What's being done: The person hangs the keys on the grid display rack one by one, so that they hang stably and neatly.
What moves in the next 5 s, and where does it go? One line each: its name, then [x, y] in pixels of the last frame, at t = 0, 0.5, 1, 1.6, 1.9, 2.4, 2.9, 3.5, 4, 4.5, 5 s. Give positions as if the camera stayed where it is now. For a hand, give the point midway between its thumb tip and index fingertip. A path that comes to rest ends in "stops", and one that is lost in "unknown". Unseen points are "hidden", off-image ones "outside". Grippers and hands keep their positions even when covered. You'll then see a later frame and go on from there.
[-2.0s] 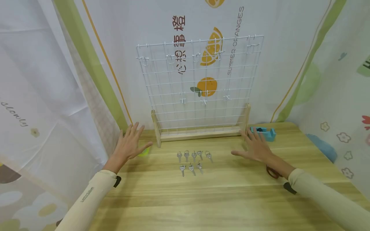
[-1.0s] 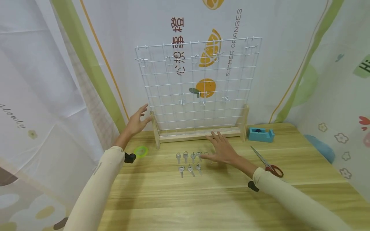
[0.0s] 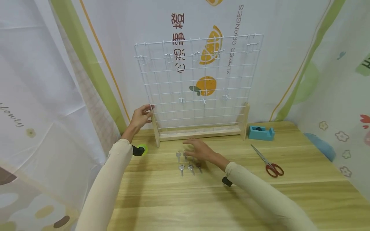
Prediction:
silver key with ring: [179, 156] [179, 156] [178, 156] [179, 157] [178, 155] [172, 142] [166, 122] [160, 105] [148, 82] [138, 68] [140, 68]
right hand: [183, 149] [178, 151] [177, 155] [176, 154] [175, 150] [169, 137] [164, 116] [157, 98] [144, 71] [134, 57] [140, 61]

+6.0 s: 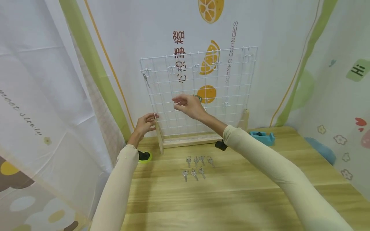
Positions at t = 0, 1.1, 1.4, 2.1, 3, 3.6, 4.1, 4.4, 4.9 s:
silver key with ring: [189, 161] [189, 161] [189, 161] [189, 161] [189, 161] [182, 150] [174, 128] [172, 116] [169, 97]
right hand: [173, 104] [186, 138] [188, 146] [188, 157] [187, 157] [182, 146] [174, 122] [171, 109] [168, 87]

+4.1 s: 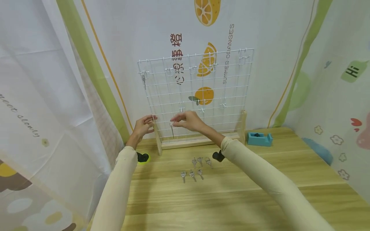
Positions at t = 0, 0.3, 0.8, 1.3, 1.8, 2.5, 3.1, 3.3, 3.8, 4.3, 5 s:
silver key with ring: [172, 130] [170, 117] [167, 98] [168, 79] stops
right hand: [172, 123] [169, 110] [166, 89] [168, 71] [169, 67] [172, 75] [180, 91] [183, 96] [188, 113] [189, 122] [192, 138]

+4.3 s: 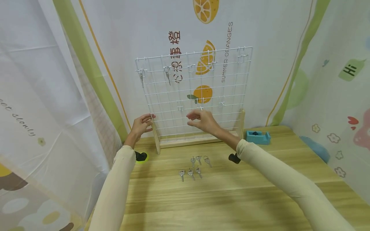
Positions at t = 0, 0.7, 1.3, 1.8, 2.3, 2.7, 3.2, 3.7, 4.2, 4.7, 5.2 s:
silver key with ring: [193, 160] [193, 160] [193, 160] [193, 160] [192, 160] [192, 160] [192, 149] [192, 131] [192, 114] [191, 99] [192, 83]
right hand: [187, 121] [191, 136] [194, 147] [193, 155] [192, 158] [193, 154] [192, 145] [193, 127] [192, 109] [191, 93] [192, 75]

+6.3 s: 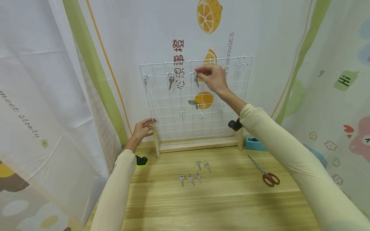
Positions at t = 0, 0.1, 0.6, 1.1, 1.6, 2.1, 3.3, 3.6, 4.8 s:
right hand: [196, 71] [196, 72] [197, 76] [199, 89] [201, 102] [203, 117] [202, 147] [202, 154] [200, 160]

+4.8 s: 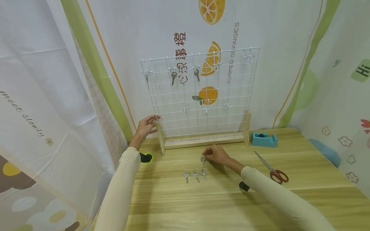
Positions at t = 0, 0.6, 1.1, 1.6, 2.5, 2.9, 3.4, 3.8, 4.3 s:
silver key with ring: [203, 160] [206, 152] [209, 145] [211, 135] [214, 108] [215, 94] [219, 75] stops
right hand: [204, 157] [206, 149] [209, 140] [212, 130] [215, 102] [217, 88] [221, 68] [225, 62] [222, 63]

